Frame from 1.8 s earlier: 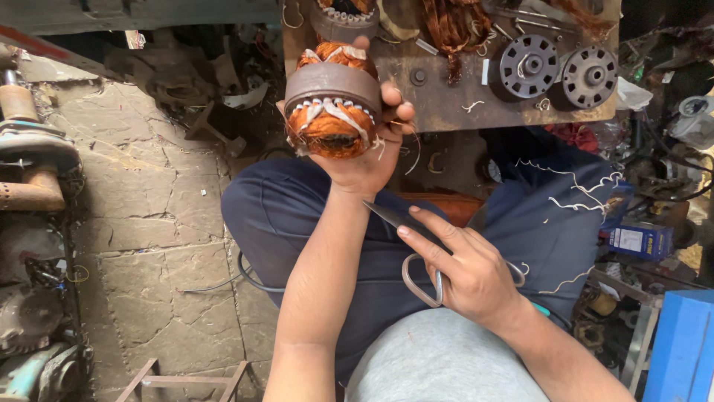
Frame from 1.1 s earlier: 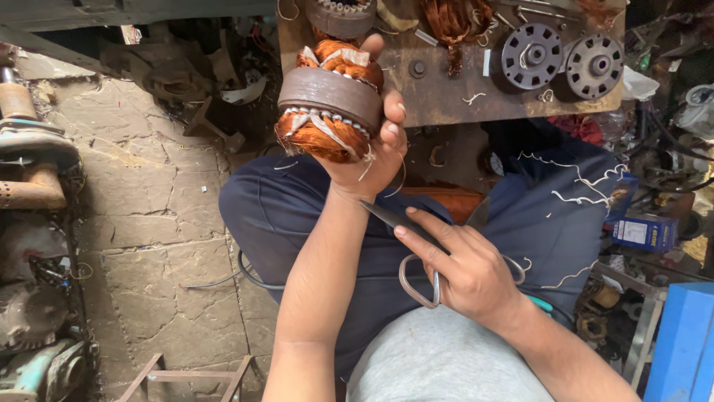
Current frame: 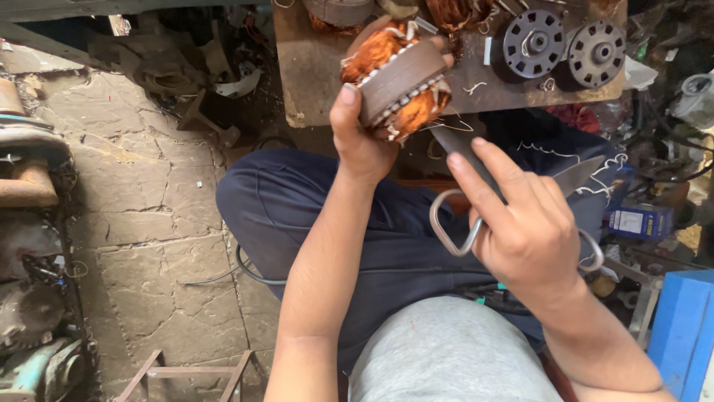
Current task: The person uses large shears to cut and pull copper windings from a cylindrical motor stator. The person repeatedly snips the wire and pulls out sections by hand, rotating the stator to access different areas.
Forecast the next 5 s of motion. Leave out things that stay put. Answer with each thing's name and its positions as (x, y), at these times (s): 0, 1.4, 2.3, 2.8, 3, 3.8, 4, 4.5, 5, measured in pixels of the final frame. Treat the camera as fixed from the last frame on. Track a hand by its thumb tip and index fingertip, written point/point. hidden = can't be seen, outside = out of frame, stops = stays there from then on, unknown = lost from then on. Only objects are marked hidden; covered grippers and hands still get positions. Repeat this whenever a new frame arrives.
copper-wound motor stator: (396, 80) (399, 79) (397, 87) (405, 88) (402, 85) (412, 94) (434, 110) (436, 153) (439, 156)
large metal shears: (513, 207) (523, 212) (494, 207) (508, 212) (515, 213) (474, 113) (486, 107) (504, 103) (542, 103)
left hand: (346, 93)/(393, 40) (352, 79)/(381, 54) (343, 85)/(382, 61) (360, 88)/(386, 66) (348, 88)/(385, 62) (343, 111)/(415, 72) (349, 119)/(421, 67) (432, 135)/(432, 107) (458, 158)/(455, 118)
right hand: (474, 200)/(457, 158) (477, 191)/(443, 147) (462, 189)/(439, 145) (473, 193)/(449, 146) (478, 196)/(455, 150) (446, 115)/(471, 73) (464, 122)/(482, 74) (496, 129)/(504, 71) (524, 110)/(526, 73)

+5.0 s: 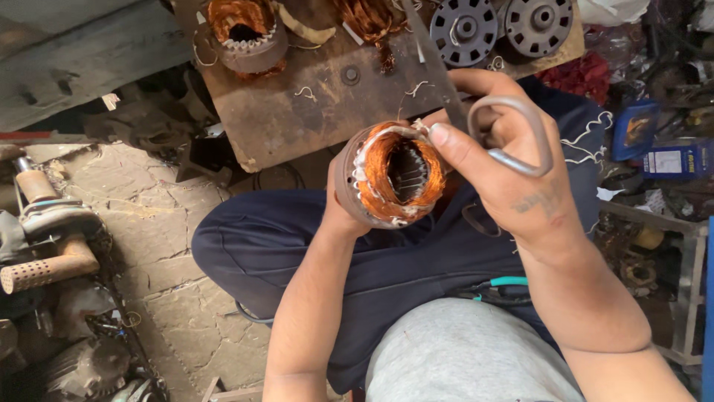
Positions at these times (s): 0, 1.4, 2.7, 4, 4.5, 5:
copper-wound motor stator: (390, 175) (422, 184) (421, 169) (346, 168) (367, 150) (356, 152)
large metal shears: (463, 117) (645, 229) (498, 190) (465, 313) (464, 305) (465, 294)
left hand: (411, 174)/(400, 129) (408, 178)/(426, 145) (426, 186)/(406, 133) (289, 197)/(363, 131) (322, 179)/(364, 131) (302, 171)/(362, 129)
right hand: (439, 133)/(440, 83) (659, 253)/(631, 208) (473, 191)/(517, 137) (430, 291)/(415, 260) (414, 277)/(380, 226) (409, 265)/(376, 218)

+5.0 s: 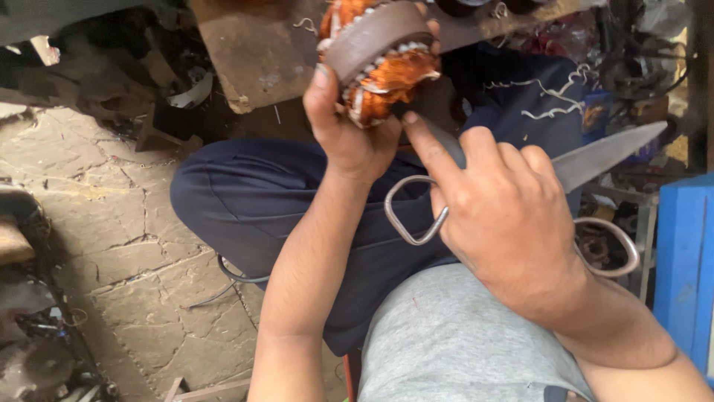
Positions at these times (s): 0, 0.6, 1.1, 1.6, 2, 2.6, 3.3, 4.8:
copper-wound motor stator: (379, 54) (366, 68) (364, 68) (357, 63) (362, 63) (352, 64) (345, 57) (345, 76)
large metal shears: (508, 195) (489, 208) (492, 209) (481, 199) (481, 201) (473, 197) (463, 195) (482, 207)
left hand: (319, 71)/(385, 30) (292, 75)/(383, 26) (287, 72)/(376, 20) (284, 67)/(353, 29) (293, 61)/(364, 43) (290, 60)/(347, 35) (282, 57)/(341, 28) (265, 78)/(349, 39)
right hand: (439, 179)/(408, 117) (426, 193)/(395, 135) (427, 193)/(391, 134) (429, 173)/(387, 119) (425, 168)/(387, 115) (422, 161)/(379, 115) (420, 157)/(371, 115) (426, 182)/(384, 135)

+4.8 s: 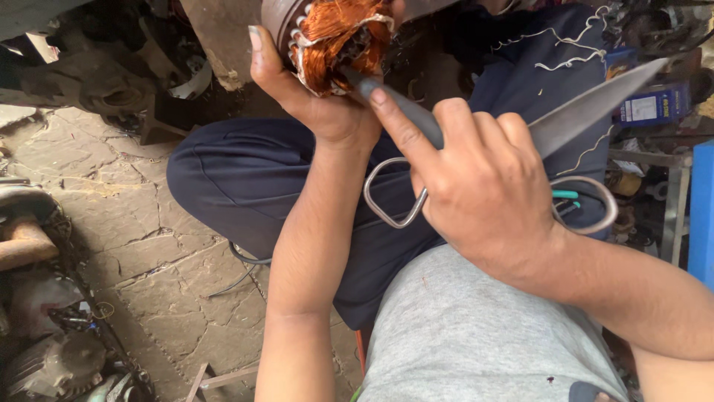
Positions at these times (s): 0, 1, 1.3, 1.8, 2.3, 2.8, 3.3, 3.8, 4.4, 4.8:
copper-wound motor stator: (331, 37) (345, 36) (345, 34) (347, 34) (350, 33) (331, 28) (311, 26) stops
large metal shears: (491, 162) (495, 160) (495, 156) (496, 154) (506, 147) (474, 154) (463, 149) (464, 145) (462, 138) (457, 134)
left hand: (247, 48)/outside (263, 39)/(328, 14) (268, 39)/(331, 21) (268, 33)/(327, 15) (273, 35)/(332, 18) (264, 36)/(306, 24) (253, 46)/(288, 19) (261, 50)/(275, 14) (244, 34)/outside (242, 29)/outside
right hand: (428, 144)/(377, 93) (437, 133)/(377, 83) (434, 124)/(376, 73) (431, 122)/(374, 76) (430, 123)/(379, 75) (416, 116)/(359, 72) (400, 117)/(355, 70) (397, 117)/(355, 69) (394, 115)/(357, 68) (391, 114)/(358, 63)

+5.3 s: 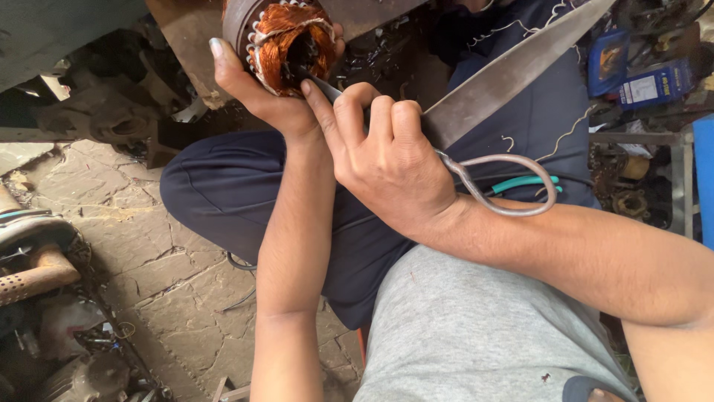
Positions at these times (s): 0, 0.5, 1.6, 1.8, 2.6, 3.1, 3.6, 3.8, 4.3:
copper-wound motor stator: (281, 41) (270, 47) (319, 42) (316, 57) (321, 72) (237, 39) (314, 1) outside outside
large metal shears: (422, 130) (443, 143) (447, 200) stops
left hand: (212, 54)/(267, 4) (203, 60)/(278, 10) (256, 67)/(303, 15) (252, 70)/(308, 13) (258, 75)/(308, 23) (175, 73)/(222, 3) (250, 28)/outside outside outside
right hand: (358, 115)/(315, 71) (369, 135)/(319, 91) (355, 92)/(350, 82) (345, 87)/(351, 91) (331, 90)/(344, 88) outside (370, 51)/outside (419, 40)/outside outside

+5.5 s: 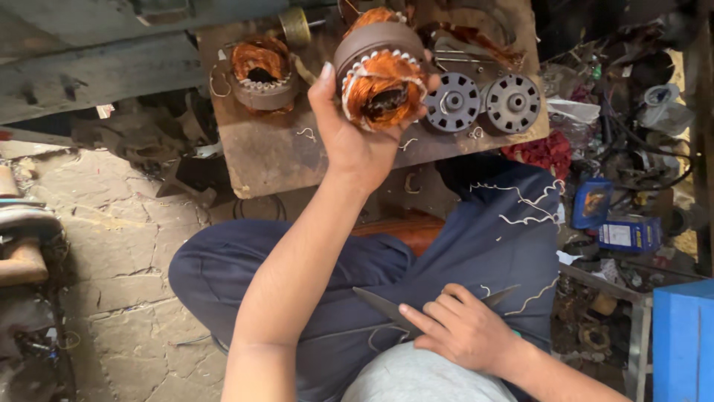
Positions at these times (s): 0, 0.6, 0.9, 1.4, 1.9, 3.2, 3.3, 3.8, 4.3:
copper-wound motor stator: (382, 73) (377, 98) (374, 104) (387, 114) (386, 117) (392, 115) stops
large metal shears: (437, 324) (486, 292) (468, 270) (455, 207) (477, 201) (478, 203) (479, 202) (488, 191) (485, 193)
left hand: (324, 66)/(393, 51) (332, 97)/(378, 80) (330, 98)/(383, 85) (346, 111)/(379, 100) (338, 106)/(377, 98) (344, 105)/(366, 95) (345, 104)/(366, 96) (344, 103)/(376, 96) (345, 105)/(374, 96)
right hand: (419, 345)/(408, 302) (490, 314)/(478, 254) (464, 271)/(457, 205) (399, 202)/(400, 140) (406, 199)/(400, 145) (408, 203)/(404, 146) (410, 202)/(404, 144) (438, 186)/(407, 142) (421, 196)/(408, 142)

